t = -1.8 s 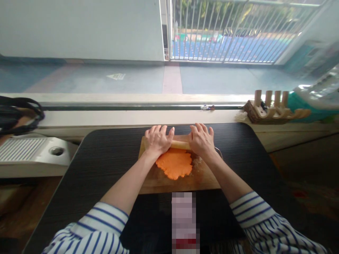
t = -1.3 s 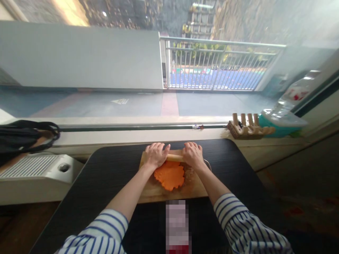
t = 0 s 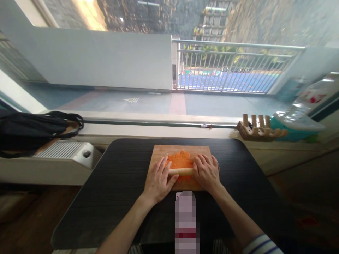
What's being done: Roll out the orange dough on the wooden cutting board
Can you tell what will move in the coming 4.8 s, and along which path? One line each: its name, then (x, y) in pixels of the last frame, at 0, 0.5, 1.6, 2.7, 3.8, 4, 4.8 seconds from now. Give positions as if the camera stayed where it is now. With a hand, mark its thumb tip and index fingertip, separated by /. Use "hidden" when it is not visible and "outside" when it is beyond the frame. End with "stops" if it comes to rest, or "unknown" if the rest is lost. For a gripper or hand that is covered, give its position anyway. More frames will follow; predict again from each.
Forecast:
wooden rolling pin: (182, 171) (183, 167) (183, 163) (184, 163) (181, 173) (182, 169) (183, 160)
left hand: (176, 177)/(171, 162) (176, 161)/(171, 152) (177, 149)/(170, 145) (177, 153)/(171, 146) (174, 171)/(168, 156) (175, 165)/(168, 152) (176, 146)/(170, 141)
right hand: (195, 163)/(193, 160) (196, 157)/(194, 151) (196, 150)/(195, 144) (196, 155)/(195, 149) (194, 172)/(193, 165) (195, 165)/(194, 159) (195, 149)/(194, 144)

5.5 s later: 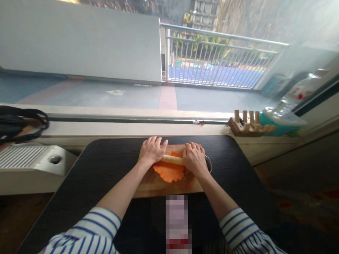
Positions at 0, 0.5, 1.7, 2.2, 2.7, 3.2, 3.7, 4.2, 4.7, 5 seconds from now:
wooden rolling pin: (173, 160) (171, 172) (172, 167) (171, 160) (170, 158) (169, 155) (169, 153) (170, 154) (171, 163) (171, 169)
left hand: (166, 141)/(162, 139) (162, 167)/(155, 155) (164, 161)/(154, 150) (163, 146)/(154, 141) (161, 139)/(155, 139) (160, 135)/(155, 139) (160, 131)/(155, 134) (160, 135)/(156, 139) (163, 152)/(155, 145) (162, 166)/(153, 154)
right hand: (187, 150)/(186, 147) (183, 170)/(182, 162) (182, 157)/(182, 151) (182, 147)/(182, 140) (182, 143)/(181, 138) (183, 139)/(181, 137) (182, 136)/(182, 135) (182, 139)/(182, 138) (182, 152)/(183, 145) (183, 164)/(184, 153)

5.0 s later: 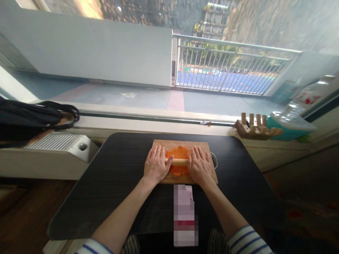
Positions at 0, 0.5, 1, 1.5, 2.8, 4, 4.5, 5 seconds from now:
wooden rolling pin: (179, 162) (178, 173) (178, 170) (179, 162) (177, 173) (177, 174) (177, 177) (178, 174)
left hand: (172, 157)/(163, 147) (171, 181)/(162, 163) (173, 176)/(162, 157) (175, 158)/(165, 146) (172, 186)/(163, 165) (173, 187)/(163, 165) (172, 192)/(163, 168) (173, 188)/(163, 166)
right hand: (190, 157)/(192, 149) (190, 180)/(192, 165) (189, 175)/(193, 161) (188, 159)/(192, 150) (188, 182)/(191, 166) (186, 183)/(191, 166) (186, 190)/(191, 171) (185, 185)/(191, 167)

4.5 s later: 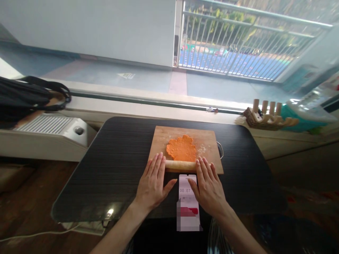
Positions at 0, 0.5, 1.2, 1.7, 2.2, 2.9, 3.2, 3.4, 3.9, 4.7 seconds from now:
wooden rolling pin: (181, 166) (181, 162) (180, 163) (181, 151) (181, 154) (183, 155) (182, 155) (185, 157) (184, 158) (185, 152)
left hand: (175, 180)/(166, 157) (176, 176)/(166, 154) (177, 176)/(166, 153) (179, 151)/(169, 136) (179, 156)/(170, 139) (171, 153)/(170, 142) (168, 151)/(166, 153) (171, 153)/(169, 156) (170, 152)/(167, 142) (174, 140)/(171, 132)
right hand: (189, 179)/(195, 160) (189, 174)/(195, 156) (187, 176)/(194, 157) (188, 153)/(193, 139) (188, 159)/(193, 143) (193, 160)/(195, 147) (195, 158)/(193, 150) (199, 160)/(196, 153) (197, 159)/(197, 148) (196, 146)/(197, 137)

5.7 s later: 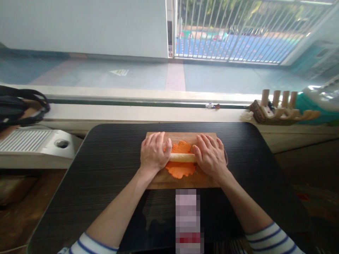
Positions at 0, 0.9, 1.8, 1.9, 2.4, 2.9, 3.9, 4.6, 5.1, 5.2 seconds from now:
wooden rolling pin: (182, 157) (182, 153) (182, 148) (182, 146) (180, 150) (177, 131) (177, 142) (181, 153) (182, 148) (182, 145)
left hand: (169, 140)/(165, 133) (169, 133)/(164, 129) (169, 125)/(165, 127) (168, 125)/(165, 126) (162, 130)/(162, 130) (169, 165)/(163, 156) (180, 173)/(171, 153) (180, 169)/(167, 149) (169, 141)/(164, 132) (170, 138)/(164, 130)
right hand: (196, 146)/(197, 137) (196, 139)/(197, 131) (196, 131)/(197, 127) (197, 130)/(197, 129) (194, 157)/(191, 149) (190, 139)/(188, 137) (196, 149)/(192, 142) (201, 159)/(194, 154) (195, 139)/(192, 132) (194, 136)/(191, 129)

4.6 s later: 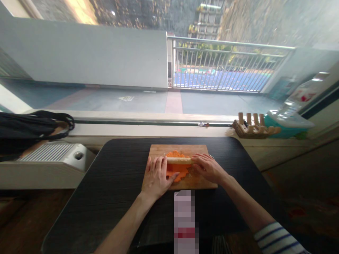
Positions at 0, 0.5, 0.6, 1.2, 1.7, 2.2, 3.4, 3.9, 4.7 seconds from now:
wooden rolling pin: (179, 160) (180, 157) (179, 155) (180, 166) (180, 155) (181, 165) (177, 167) (178, 167) (180, 162)
left hand: (178, 172)/(168, 157) (169, 150)/(165, 144) (170, 148)/(166, 142) (173, 168)/(168, 155) (173, 147)/(166, 140) (174, 164)/(167, 153) (165, 173)/(165, 169) (169, 166)/(166, 163) (170, 152)/(167, 144)
right hand: (195, 164)/(190, 161) (190, 149)/(188, 144) (189, 147)/(187, 142) (194, 169)/(192, 158) (189, 147)/(188, 142) (192, 163)/(191, 154) (194, 168)/(189, 163) (191, 166)/(189, 167) (191, 151)/(189, 146)

